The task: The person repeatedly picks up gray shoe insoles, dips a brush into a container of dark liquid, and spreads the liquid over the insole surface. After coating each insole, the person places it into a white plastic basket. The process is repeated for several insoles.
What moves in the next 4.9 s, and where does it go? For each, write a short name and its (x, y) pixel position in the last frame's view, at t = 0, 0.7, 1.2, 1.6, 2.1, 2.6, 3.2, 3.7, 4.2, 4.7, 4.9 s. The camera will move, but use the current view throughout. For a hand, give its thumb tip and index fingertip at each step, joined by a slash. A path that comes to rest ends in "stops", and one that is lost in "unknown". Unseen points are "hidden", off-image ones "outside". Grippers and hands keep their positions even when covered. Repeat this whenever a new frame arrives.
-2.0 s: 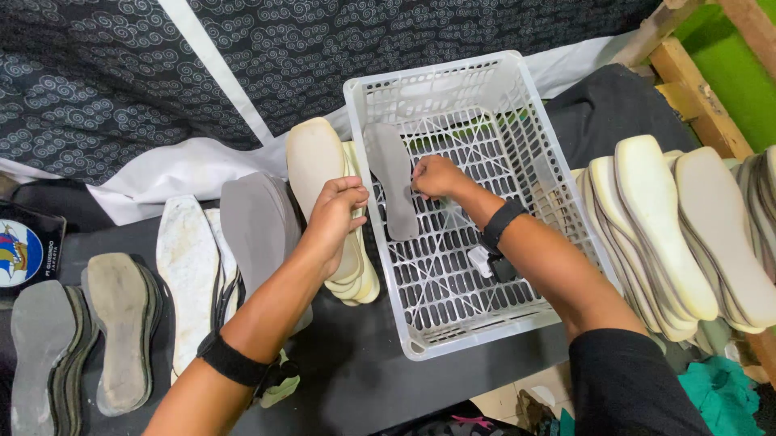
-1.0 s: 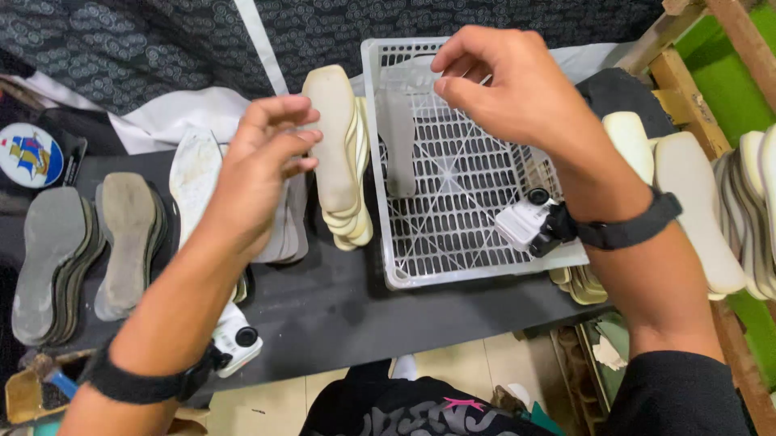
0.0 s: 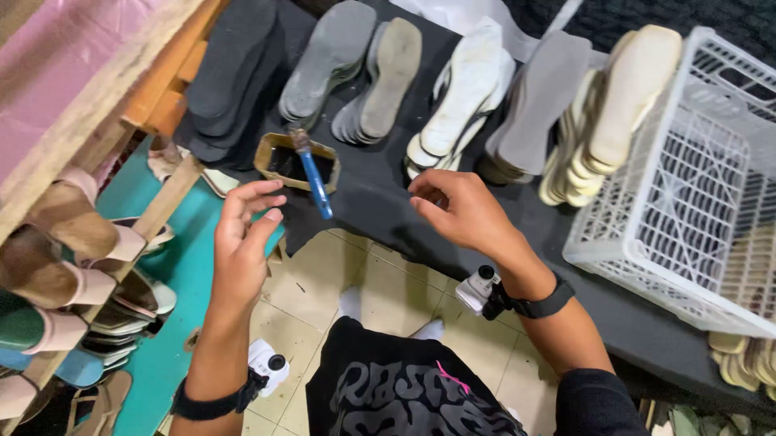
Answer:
gray shoe insole: (542, 103) (542, 103) (544, 98) (472, 58) (267, 135) (253, 165) (252, 172) (257, 179) stops
blue-handled brush: (312, 173) (312, 173) (312, 173) (312, 173) (312, 173) (312, 173) (304, 148) (323, 148) (336, 132) (338, 151) (329, 160)
left hand: (280, 216)/(274, 189) (275, 200)/(281, 186) (289, 182)/(298, 168) (291, 166)/(301, 152) (251, 136)/(286, 126) (226, 153)/(257, 144) (221, 157)/(255, 150) (230, 166)/(260, 159) (221, 164)/(271, 162) (205, 165)/(270, 162) (207, 165)/(274, 162)
right hand: (414, 203)/(413, 193) (497, 117)/(513, 104) (513, 131)/(546, 120) (449, 125)/(473, 105) (286, 211)/(296, 173) (338, 207)/(304, 190) (331, 192)/(301, 177) (319, 147)/(318, 130) (328, 137)/(331, 123) (330, 159)/(326, 148) (321, 170)/(316, 157)

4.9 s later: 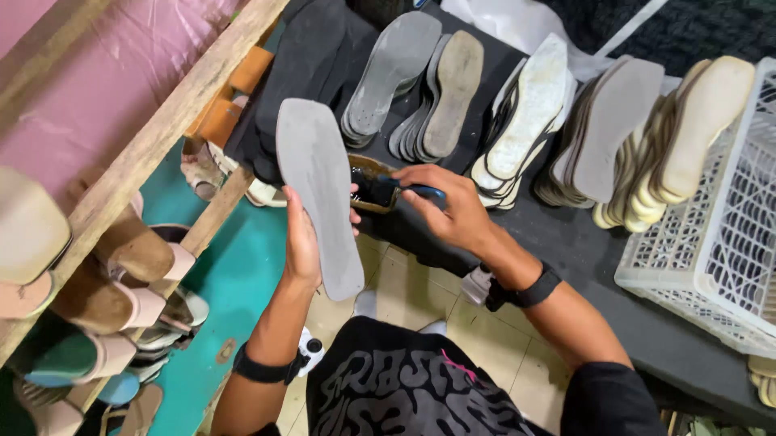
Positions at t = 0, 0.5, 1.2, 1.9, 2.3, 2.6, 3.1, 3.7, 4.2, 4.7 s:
gray shoe insole: (323, 196) (334, 187) (382, 193) (573, 244) (628, 247) (636, 266) (622, 247) (657, 278) (648, 266) (661, 293)
blue-handled brush: (407, 187) (405, 187) (523, 165) (743, 250) outside outside outside outside outside outside
left hand: (284, 187)/(347, 184) (291, 181)/(352, 169) (341, 170)/(402, 164) (566, 210)/(593, 242) (622, 213)/(646, 238) (628, 234)/(653, 260) (612, 216)/(632, 244) (652, 254)/(669, 271) (633, 245)/(651, 271) (655, 272)/(663, 296)
right hand: (406, 200)/(403, 186) (410, 193)/(409, 180) (527, 174)/(538, 162) (683, 275)/(700, 257) (703, 338)/(716, 328) outside (738, 346)/(764, 329) outside (775, 378)/outside outside

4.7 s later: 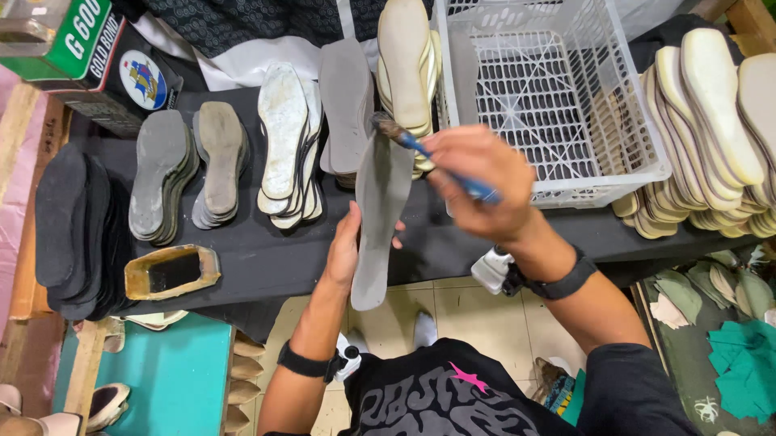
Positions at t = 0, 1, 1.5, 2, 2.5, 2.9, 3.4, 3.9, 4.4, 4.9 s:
gray shoe insole: (381, 212) (388, 211) (390, 205) (388, 197) (400, 206) (401, 208) (398, 211) (393, 208) (406, 219) (383, 212)
blue-handled brush: (434, 160) (433, 177) (444, 219) (436, 205) (471, 197) (454, 175) (457, 221) (441, 244) (472, 175) (430, 254)
left hand: (351, 203)/(393, 211) (357, 203)/(394, 201) (359, 199)/(394, 198) (359, 193)/(393, 193) (368, 200)/(405, 201) (373, 204)/(407, 205) (369, 208)/(399, 205) (366, 206)/(400, 203) (378, 210)/(411, 215) (352, 213)/(387, 213)
right hand: (431, 170)/(436, 158) (444, 201)/(436, 191) (450, 225)/(443, 214) (443, 219)/(440, 214) (471, 203)/(469, 194) (460, 190)/(458, 184) (460, 227)/(457, 217) (449, 259)/(441, 249) (465, 182)/(471, 172) (430, 263)/(427, 254)

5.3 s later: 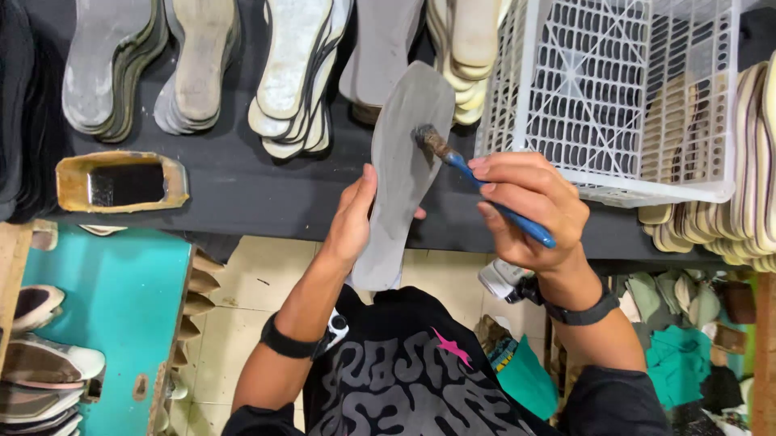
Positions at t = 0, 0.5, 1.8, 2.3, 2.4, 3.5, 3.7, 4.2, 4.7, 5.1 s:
gray shoe insole: (401, 173) (298, 136) (284, 120) (277, 120) (281, 121) (248, 111) (223, 106) (248, 114) (229, 112) (254, 128)
blue-handled brush: (481, 184) (332, 269) (298, 201) (288, 231) (284, 214) (261, 231) (249, 300) (283, 245) (282, 305) (315, 244)
left hand: (367, 169)/(410, 185) (252, 136)/(324, 132) (240, 121)/(312, 116) (230, 123)/(303, 115) (232, 124)/(305, 118) (198, 116)/(280, 103) (167, 107)/(254, 90) (197, 122)/(283, 105) (170, 126)/(259, 98) (202, 137)/(286, 114)
right hand: (475, 200)/(483, 192) (336, 282)/(330, 274) (307, 213)/(298, 213) (299, 236)/(292, 224) (293, 221)/(285, 207) (268, 246)/(260, 246) (254, 323)/(244, 316) (288, 257)/(283, 259) (283, 314)/(279, 306) (315, 247)/(316, 238)

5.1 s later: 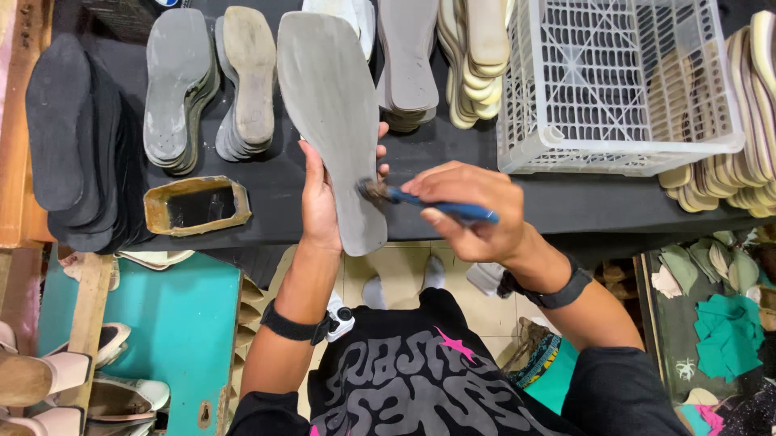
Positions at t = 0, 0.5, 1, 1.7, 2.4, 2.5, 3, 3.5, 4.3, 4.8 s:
gray shoe insole: (338, 131) (325, 133) (342, 137) (358, 162) (341, 165) (336, 165) (340, 171) (341, 167) (325, 153) (247, 178)
blue-handled brush: (426, 202) (410, 281) (417, 238) (418, 174) (346, 168) (348, 192) (370, 172) (383, 118) (386, 257) (393, 232)
left hand: (299, 142)/(361, 117) (284, 151)/(340, 119) (303, 149)/(365, 122) (321, 168)/(379, 155) (310, 169)/(356, 168) (300, 165)/(351, 159) (304, 168)/(354, 165) (305, 161)/(360, 154) (288, 153)/(344, 139) (208, 190)/(270, 159)
right hand: (424, 207)/(429, 196) (416, 297)/(414, 291) (419, 259)/(423, 253) (415, 180)/(411, 166) (346, 192)/(344, 180) (345, 215)/(343, 203) (369, 189)/(357, 172) (392, 148)/(379, 137) (385, 269)/(382, 263) (393, 228)/(388, 217)

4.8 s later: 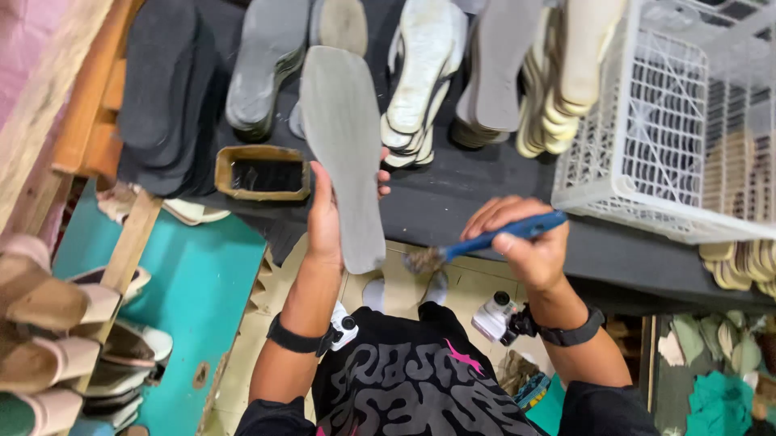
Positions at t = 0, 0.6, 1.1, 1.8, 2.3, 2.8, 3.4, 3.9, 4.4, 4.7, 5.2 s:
gray shoe insole: (348, 157) (205, 229) (199, 219) (337, 176) (715, 129) outside outside (641, 79) (615, 95) (617, 90) (622, 91)
blue-handled brush: (483, 242) (265, 171) (270, 168) (286, 170) stops
left hand: (312, 160)/(372, 144) (164, 246)/(214, 203) (157, 235)/(208, 193) (289, 174)/(357, 154) (688, 101)/(752, 134) outside (710, 33)/(705, 25) (696, 32)/(692, 24) (672, 35)/(673, 35) (660, 45)/(668, 46) (652, 53)/(664, 56)
right hand: (498, 239)/(492, 228) (269, 200)/(245, 183) (296, 215)/(254, 187) (405, 199)/(397, 176) (711, 200)/(699, 182) outside outside (650, 97)/(656, 95) (623, 115)/(625, 114) (623, 109)/(622, 112) (635, 107)/(633, 116)

